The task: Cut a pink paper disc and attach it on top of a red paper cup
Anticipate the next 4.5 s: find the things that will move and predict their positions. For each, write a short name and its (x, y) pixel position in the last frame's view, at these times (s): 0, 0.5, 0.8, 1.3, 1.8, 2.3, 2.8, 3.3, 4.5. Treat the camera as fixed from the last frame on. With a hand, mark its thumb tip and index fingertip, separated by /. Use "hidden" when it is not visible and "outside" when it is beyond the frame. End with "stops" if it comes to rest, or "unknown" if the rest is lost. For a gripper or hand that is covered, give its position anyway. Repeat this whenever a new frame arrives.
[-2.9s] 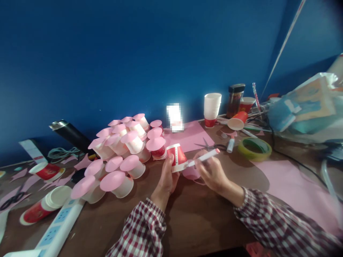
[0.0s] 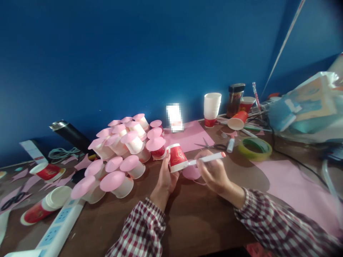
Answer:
red paper cup: (177, 158) (177, 158) (177, 159) (177, 158) (177, 158) (173, 157) (172, 160) (167, 170) (170, 173)
white marker with red end: (207, 158) (204, 159) (204, 159) (205, 156) (210, 155) (211, 147) (208, 145) (212, 151) (212, 151)
small white glue bottle: (231, 145) (231, 145) (231, 145) (231, 145) (231, 145) (231, 145) (231, 145) (231, 145) (219, 149)
left hand: (170, 152)/(176, 152) (171, 152)/(176, 153) (171, 152)/(176, 154) (170, 153)/(177, 153) (169, 152)/(178, 152) (166, 153)/(168, 150) (176, 160)/(168, 152) (174, 173)/(161, 159) (175, 176)/(166, 163)
right hand: (198, 160)/(197, 163) (196, 162)/(195, 166) (197, 161)/(196, 165) (198, 158)/(197, 162) (200, 155)/(199, 158) (216, 151)/(207, 139) (212, 153)/(206, 143) (216, 177)/(206, 171) (227, 144)/(225, 146)

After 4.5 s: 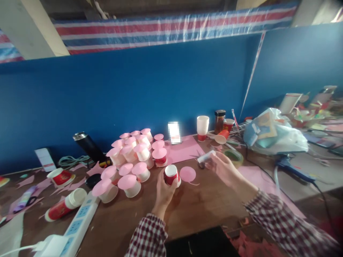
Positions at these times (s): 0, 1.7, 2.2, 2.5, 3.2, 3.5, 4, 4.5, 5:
red paper cup: (171, 176) hidden (174, 183) stops
small white glue bottle: (206, 157) (186, 176) (185, 175) (185, 176) (186, 179) (187, 175) (188, 176) (192, 175) (184, 171)
right hand: (210, 154)/(210, 155) (185, 178)/(185, 173) (184, 178)/(184, 173) (185, 179)/(184, 176) (185, 181)/(186, 178) (184, 178)/(185, 174) (186, 178)/(187, 175) (190, 178)/(192, 174) (183, 173)/(183, 168)

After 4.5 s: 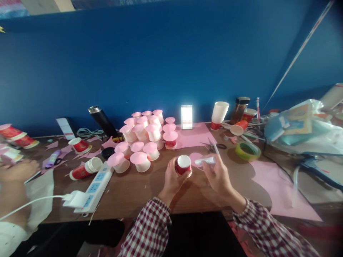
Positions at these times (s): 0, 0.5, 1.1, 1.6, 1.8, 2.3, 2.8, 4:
small white glue bottle: (205, 161) (197, 155) (226, 150) (226, 149) (228, 150) (232, 153) stops
pink paper disc: (196, 158) (196, 158) (196, 158) (196, 158) (196, 158) (196, 159) (195, 160) (188, 151)
left hand: (189, 170)/(180, 159) (188, 170)/(181, 158) (188, 169)/(180, 157) (184, 167)/(178, 155) (183, 167)/(174, 154) (186, 167)/(176, 155) (187, 168)/(176, 156) (184, 144)/(177, 140)
right hand: (202, 163)/(204, 160) (195, 157)/(195, 152) (225, 151)/(227, 150) (228, 152)/(230, 152) (223, 152)/(224, 152) (200, 160)/(201, 158) (201, 158)/(200, 153) (187, 160)/(185, 136)

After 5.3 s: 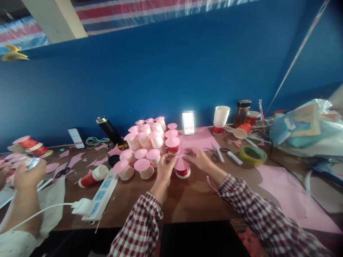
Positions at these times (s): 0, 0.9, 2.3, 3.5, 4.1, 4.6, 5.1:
left hand: (178, 155)/(173, 154) (179, 157)/(174, 156) (182, 163)/(174, 157) (180, 165)/(173, 158) (179, 170)/(172, 160) (181, 173)/(174, 162) (182, 172)/(175, 162)

